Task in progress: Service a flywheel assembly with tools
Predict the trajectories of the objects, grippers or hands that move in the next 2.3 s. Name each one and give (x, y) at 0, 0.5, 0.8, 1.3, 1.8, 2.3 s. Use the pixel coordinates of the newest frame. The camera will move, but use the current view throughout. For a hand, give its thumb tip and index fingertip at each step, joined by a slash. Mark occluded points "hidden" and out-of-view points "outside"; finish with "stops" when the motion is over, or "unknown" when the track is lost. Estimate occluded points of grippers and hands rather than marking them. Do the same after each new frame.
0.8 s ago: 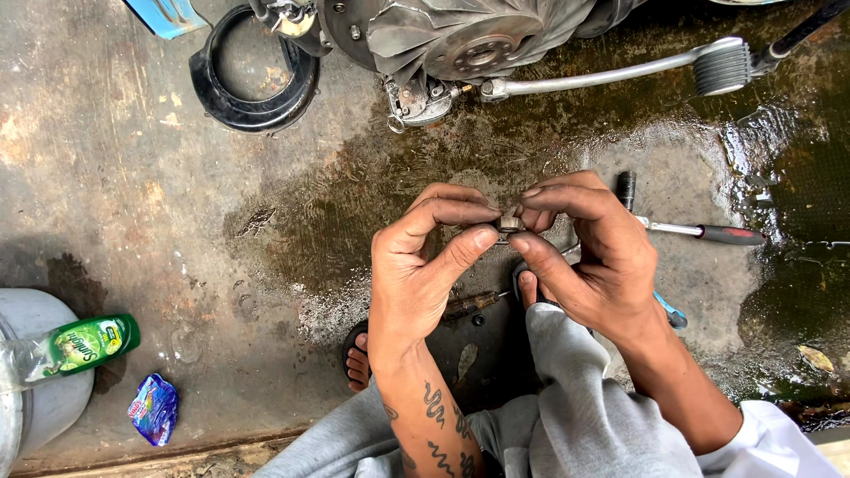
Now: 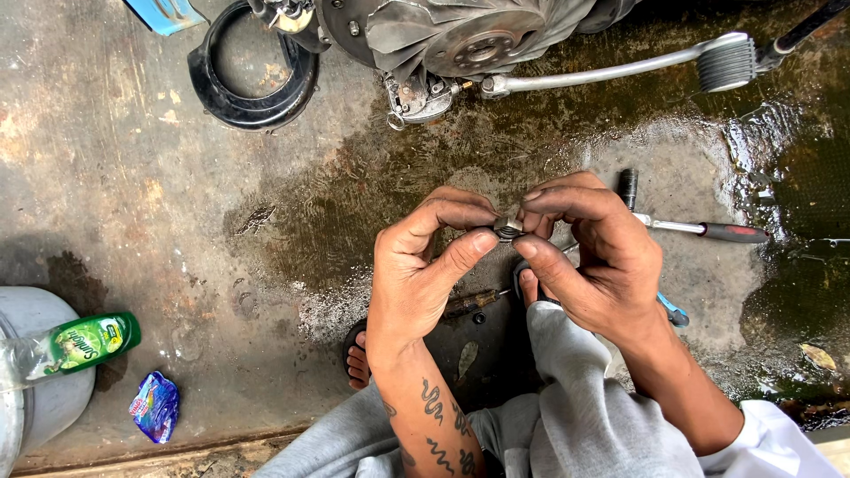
small metal nut with washer: (509, 228) (508, 228) (508, 233) (514, 234) (514, 225) (508, 208)
left hand: (491, 236)/(491, 227) (494, 236)/(497, 229) (499, 239)/(502, 232) (505, 244)/(509, 237) (505, 234)/(503, 222) (500, 221)/(494, 209)
right hand: (523, 243)/(535, 205) (521, 247)/(528, 210) (523, 244)/(511, 212) (537, 243)/(513, 216) (540, 229)/(518, 211) (538, 216)/(560, 199)

